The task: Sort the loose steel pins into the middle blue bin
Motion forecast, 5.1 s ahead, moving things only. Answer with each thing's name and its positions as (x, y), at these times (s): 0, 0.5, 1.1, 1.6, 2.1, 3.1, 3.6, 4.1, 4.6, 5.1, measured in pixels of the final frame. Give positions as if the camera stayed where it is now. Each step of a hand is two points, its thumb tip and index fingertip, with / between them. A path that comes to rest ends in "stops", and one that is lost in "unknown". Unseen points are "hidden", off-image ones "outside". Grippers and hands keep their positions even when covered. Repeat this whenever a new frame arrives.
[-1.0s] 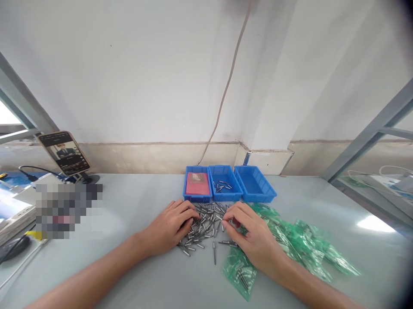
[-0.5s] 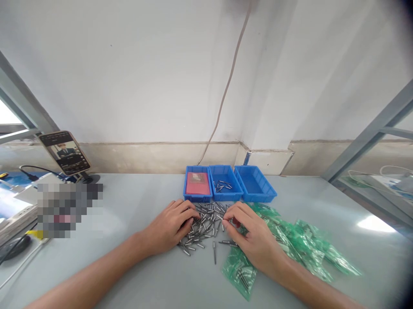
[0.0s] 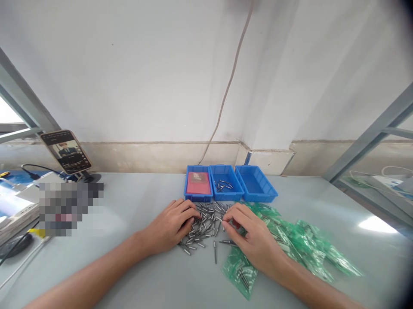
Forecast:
right hand: (227, 220)/(226, 227) (227, 221)/(226, 227) (226, 221)/(225, 228) (226, 222)/(225, 229) (225, 222)/(224, 229) (225, 221)/(225, 229) (226, 222)/(224, 229) (222, 227)/(222, 233) (219, 236)/(216, 230) (222, 233)/(221, 237)

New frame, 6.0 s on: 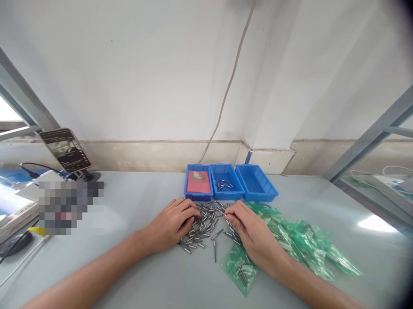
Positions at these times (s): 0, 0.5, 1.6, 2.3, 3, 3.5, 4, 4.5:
right hand: (230, 213)/(228, 222) (231, 214)/(230, 219) (234, 212)/(227, 216) (232, 214)/(228, 217) (230, 214)/(225, 214) (218, 233)/(215, 222) (222, 228)/(223, 236) (232, 211)/(227, 218)

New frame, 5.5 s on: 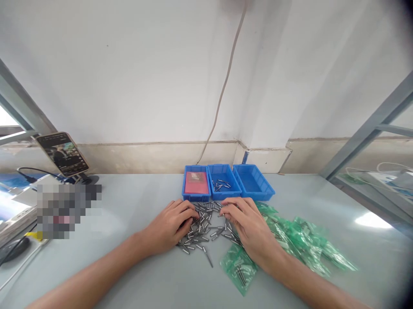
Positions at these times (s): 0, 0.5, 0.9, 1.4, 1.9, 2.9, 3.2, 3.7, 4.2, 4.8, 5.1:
steel pin: hidden hidden hidden hidden hidden (224, 210) (221, 218) (223, 209) (227, 221) (227, 204) (223, 219)
left hand: (191, 219)/(199, 220) (191, 219)/(199, 221) (190, 219)/(198, 221) (189, 215)/(202, 203) (189, 217)/(199, 217) (191, 226)/(204, 226) (195, 231)/(208, 226) stops
right hand: (232, 212)/(221, 215) (237, 209)/(225, 210) (236, 210)/(225, 212) (234, 210)/(223, 210) (232, 209)/(223, 211) (230, 211)/(224, 214) (225, 217)/(228, 224) (229, 212)/(222, 215) (228, 218)/(229, 224) (229, 208)/(223, 211) (221, 219)/(224, 222)

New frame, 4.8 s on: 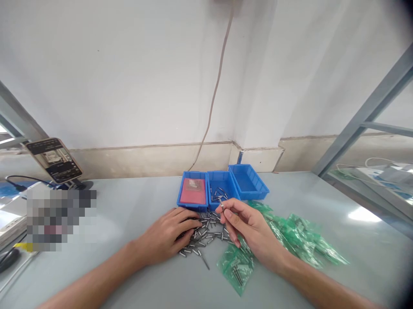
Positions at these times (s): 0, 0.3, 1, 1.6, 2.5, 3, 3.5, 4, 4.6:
steel pin: (221, 204) (218, 220) hidden hidden hidden hidden hidden hidden hidden
right hand: (224, 209)/(218, 212) (216, 220)/(220, 223) (215, 228)/(212, 223) (216, 226)/(218, 234) (218, 220)/(225, 229) (218, 220)/(222, 227) (217, 222)/(218, 226) (219, 222)/(214, 222) (218, 221)/(214, 222)

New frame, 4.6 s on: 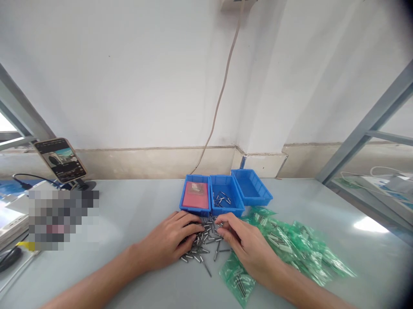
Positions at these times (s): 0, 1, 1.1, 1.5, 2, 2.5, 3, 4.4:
right hand: (221, 227)/(216, 227) (224, 223)/(216, 227) (224, 223)/(216, 226) (224, 223)/(216, 225) (223, 223)/(216, 226) (221, 226)/(216, 227) (218, 229)/(213, 232) (212, 251)/(212, 240)

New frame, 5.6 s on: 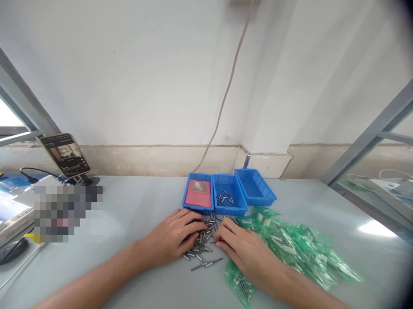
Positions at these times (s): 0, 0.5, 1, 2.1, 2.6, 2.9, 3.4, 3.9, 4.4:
steel pin: hidden hidden (216, 235) (222, 225) (220, 225) (219, 227) stops
right hand: (220, 239)/(219, 245) (220, 239)/(218, 245) (221, 233)/(220, 241) (225, 224)/(225, 233) (225, 224)/(224, 232) (224, 226)/(222, 232) (223, 226)/(218, 231) stops

